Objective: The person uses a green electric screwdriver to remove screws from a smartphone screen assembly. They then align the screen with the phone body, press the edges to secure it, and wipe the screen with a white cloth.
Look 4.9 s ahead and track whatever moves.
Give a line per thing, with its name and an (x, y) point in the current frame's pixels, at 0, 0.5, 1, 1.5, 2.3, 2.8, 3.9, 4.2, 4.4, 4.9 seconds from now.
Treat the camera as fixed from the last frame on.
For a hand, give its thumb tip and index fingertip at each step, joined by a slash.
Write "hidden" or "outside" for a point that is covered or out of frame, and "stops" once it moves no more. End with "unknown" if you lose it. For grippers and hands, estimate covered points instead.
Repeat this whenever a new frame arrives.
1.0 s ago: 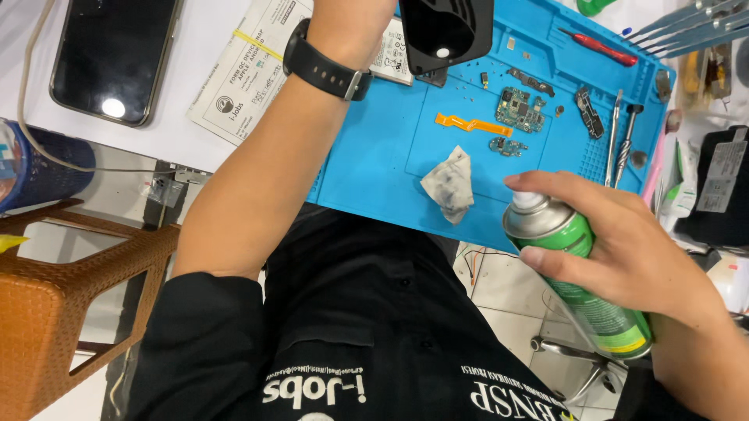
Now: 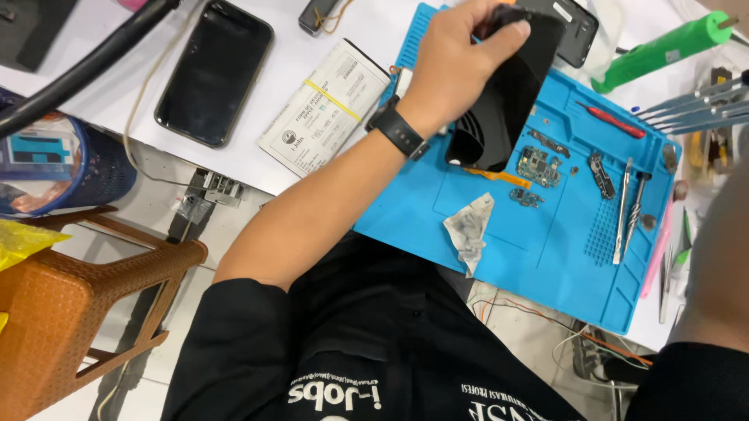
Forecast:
black smartphone screen assembly: (506, 91) (499, 103) (502, 99) (521, 71) (564, 163) (574, 150) (575, 153) (572, 165) (577, 157) (576, 169)
crumpled white cloth: (469, 232) (469, 232) (469, 232) (474, 225) (583, 153) (596, 151) (601, 171) (597, 173) (601, 178) (599, 188)
left hand: (520, 28)/(495, 39) (515, 35)/(508, 40) (515, 31)/(498, 51) outside/(521, 14) (604, 132)/(584, 135) (603, 141)/(594, 136) (610, 153)/(591, 152) (596, 167)/(587, 160) (604, 163)/(590, 158) (593, 174)/(581, 167)

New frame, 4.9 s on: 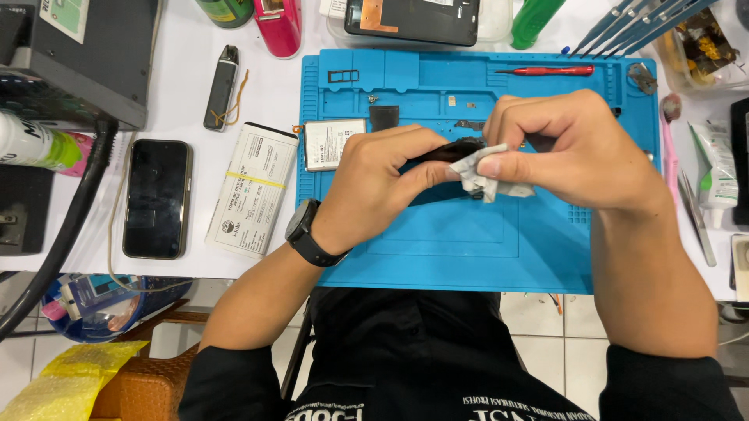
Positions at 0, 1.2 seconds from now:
black smartphone screen assembly: (445, 167) (473, 98)
crumpled white cloth: (488, 172) (562, 79)
left hand: (459, 168)/(451, 162) (438, 134)/(377, 34)
right hand: (478, 169)/(509, 178) (583, 54)/(597, 71)

